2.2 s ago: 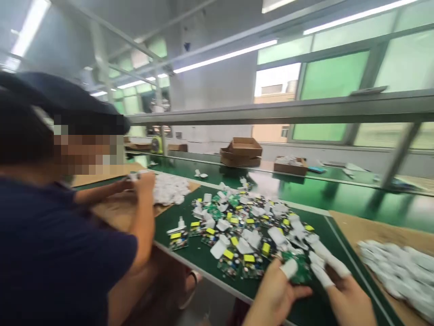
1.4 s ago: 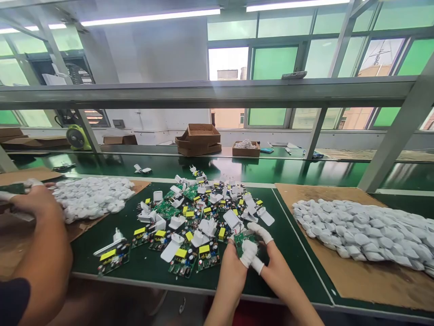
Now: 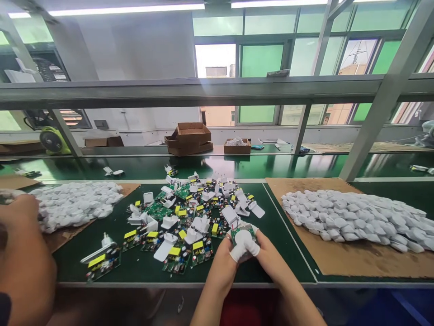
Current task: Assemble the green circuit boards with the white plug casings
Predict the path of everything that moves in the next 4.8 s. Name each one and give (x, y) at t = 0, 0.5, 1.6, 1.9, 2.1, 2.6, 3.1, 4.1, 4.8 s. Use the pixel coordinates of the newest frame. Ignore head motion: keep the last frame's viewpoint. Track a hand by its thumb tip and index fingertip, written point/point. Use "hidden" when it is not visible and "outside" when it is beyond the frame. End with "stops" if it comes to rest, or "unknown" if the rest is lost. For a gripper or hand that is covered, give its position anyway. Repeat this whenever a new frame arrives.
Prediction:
green circuit board with white plug: (242, 237) (244, 237) (238, 240) (243, 245) (240, 247) (243, 242) (246, 243) (249, 242) (251, 246)
soft white pad: hidden hidden hidden hidden hidden (314, 210) (257, 226) (244, 224) hidden
left hand: (249, 239)/(246, 228) (249, 237)/(245, 226) (239, 235)/(236, 219) (254, 244)/(240, 217) (255, 246)/(246, 224) (257, 237)/(249, 229) (261, 248)/(254, 227) (244, 232)/(241, 220) (239, 243)/(244, 227)
right hand: (242, 236)/(236, 226) (246, 232)/(236, 224) (305, 219)/(298, 214) (317, 226)/(307, 221) (317, 225)/(308, 222) (308, 209)/(307, 205) (259, 231)/(255, 224) (247, 247)/(252, 220) (251, 255)/(251, 228)

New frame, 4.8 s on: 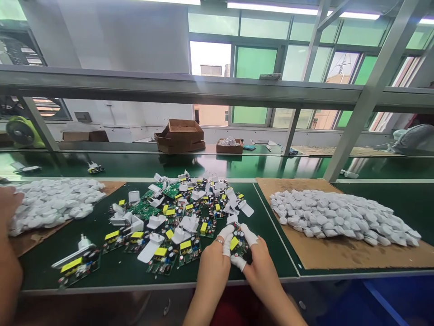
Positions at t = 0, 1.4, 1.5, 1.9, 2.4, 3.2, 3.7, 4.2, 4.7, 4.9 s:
green circuit board with white plug: (238, 244) (238, 242) (237, 240) (234, 223) (240, 170) (219, 168) stops
green circuit board with white plug: (241, 200) (241, 200) (241, 200) (241, 200) (241, 200) (254, 247) (257, 253) (251, 254) (238, 233) (234, 237)
soft white pad: hidden hidden hidden hidden hidden hidden hidden hidden (273, 222) (259, 221)
left hand: (228, 242)/(233, 226) (232, 248)/(235, 227) (234, 252)/(233, 227) (229, 246)/(226, 222) (229, 243)/(232, 231) (233, 244)/(229, 223) (264, 273)/(258, 247) (248, 271)/(247, 254) (235, 238)/(234, 223) (228, 232)/(229, 216)
right hand: (239, 254)/(240, 227) (239, 253)/(240, 225) (239, 251)/(240, 224) (244, 234)/(244, 213) (237, 176)/(240, 175) (261, 230)/(261, 238) (280, 204)/(274, 202) (285, 219)/(278, 218) (274, 228)/(268, 224) (253, 224)/(253, 216)

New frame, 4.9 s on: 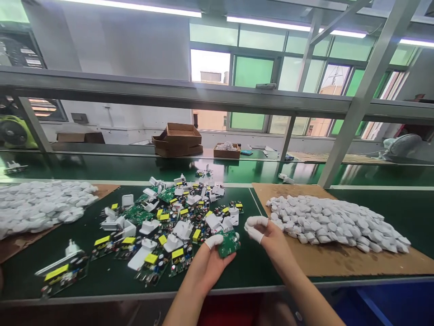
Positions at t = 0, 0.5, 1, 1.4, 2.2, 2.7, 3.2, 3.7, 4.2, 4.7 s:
green circuit board with white plug: (229, 243) (229, 244) (227, 249) (229, 249) (230, 250) (230, 250) (228, 245) (223, 252) (221, 246) (224, 245)
soft white pad: (254, 226) (247, 234) (240, 243) (234, 250) (232, 250) (232, 250) (229, 241) hidden hidden hidden
soft white pad: hidden hidden hidden hidden hidden hidden hidden (270, 226) (272, 225) (230, 237)
left hand: (223, 238)/(224, 222) (234, 239)/(233, 228) (234, 241)/(234, 229) (238, 245)/(236, 232) (235, 242)/(233, 229) (244, 253)/(237, 233) (222, 240)/(225, 223) (235, 243)/(227, 227) (235, 244)/(227, 230) (236, 251)/(235, 230)
right hand: (247, 230)/(248, 222) (231, 251)/(237, 219) (234, 242)/(225, 227) (230, 242)/(224, 228) (231, 253)/(226, 227) (240, 237)/(228, 228) (292, 218)/(287, 224) (271, 229)/(274, 224) (281, 234)/(275, 234) (231, 249)/(223, 241)

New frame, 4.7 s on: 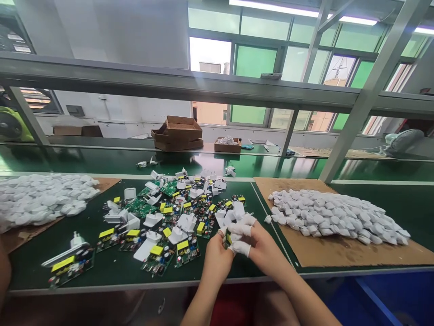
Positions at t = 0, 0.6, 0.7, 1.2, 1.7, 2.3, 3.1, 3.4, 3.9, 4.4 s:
green circuit board with white plug: (232, 237) (232, 237) (239, 239) (243, 243) (242, 244) (229, 163) (188, 166) stops
green circuit board with white two-pin plug: hidden (228, 206) (228, 206) (228, 206) (228, 206) (228, 206) (242, 246) (238, 256) (230, 241) (238, 235)
soft white pad: hidden hidden hidden hidden hidden hidden hidden (273, 217) (268, 223) (254, 226)
left hand: (241, 243)/(239, 223) (240, 236)/(231, 216) (237, 232)/(230, 215) (234, 229)/(238, 223) (233, 238)/(242, 231) (232, 240)/(238, 235) (246, 258)/(239, 233) (251, 276)/(244, 243) (224, 231)/(227, 221) (236, 233)/(230, 216)
right hand: (237, 242)/(229, 234) (243, 240)/(243, 218) (237, 246)/(243, 219) (237, 254)/(243, 225) (238, 256)/(246, 226) (241, 176)/(244, 171) (262, 257)/(252, 254) (275, 228)/(267, 223) (266, 221)/(259, 215) (251, 234)/(246, 225)

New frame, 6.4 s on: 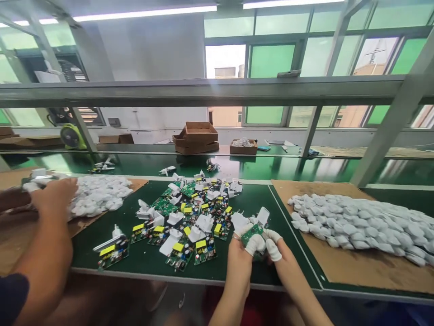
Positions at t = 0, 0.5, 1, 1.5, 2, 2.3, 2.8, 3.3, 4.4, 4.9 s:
green circuit board with white two-pin plug: (253, 238) (258, 240) (255, 239) (256, 238) (259, 239) (257, 243) (255, 243) (248, 236) (252, 257) (256, 252)
left hand: (258, 234)/(252, 220) (255, 236)/(254, 222) (264, 239)/(252, 218) (256, 233)/(251, 219) (269, 246)/(259, 222) (265, 241)/(256, 224) (264, 240)/(252, 222) (247, 231)/(247, 220) (263, 298)/(248, 234) (261, 262)/(248, 241)
right hand: (265, 238)/(258, 234) (258, 232)/(256, 237) (268, 236)/(259, 248) (254, 245)/(253, 230) (266, 232)/(259, 243) (259, 246)/(254, 233) (268, 244)/(253, 244) (304, 221)/(300, 220) (317, 241)/(308, 240) (324, 251)/(311, 246)

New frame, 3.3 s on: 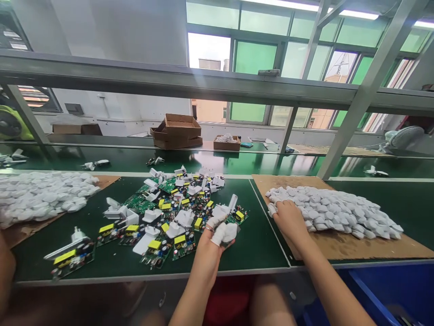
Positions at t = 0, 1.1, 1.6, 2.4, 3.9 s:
green circuit board with white two-pin plug: (227, 229) (231, 249) (235, 243) (228, 231) (235, 238)
soft white pad: hidden (278, 222) (281, 226) (243, 226) (230, 222)
left hand: (226, 224)/(227, 214) (239, 285)/(228, 227) (239, 252)/(227, 234) (235, 232)/(230, 218) (227, 224)/(226, 220)
right hand: (278, 212)/(275, 211) (288, 228)/(281, 228) (294, 236)/(283, 233) (248, 238)/(242, 230) (235, 244)/(239, 223)

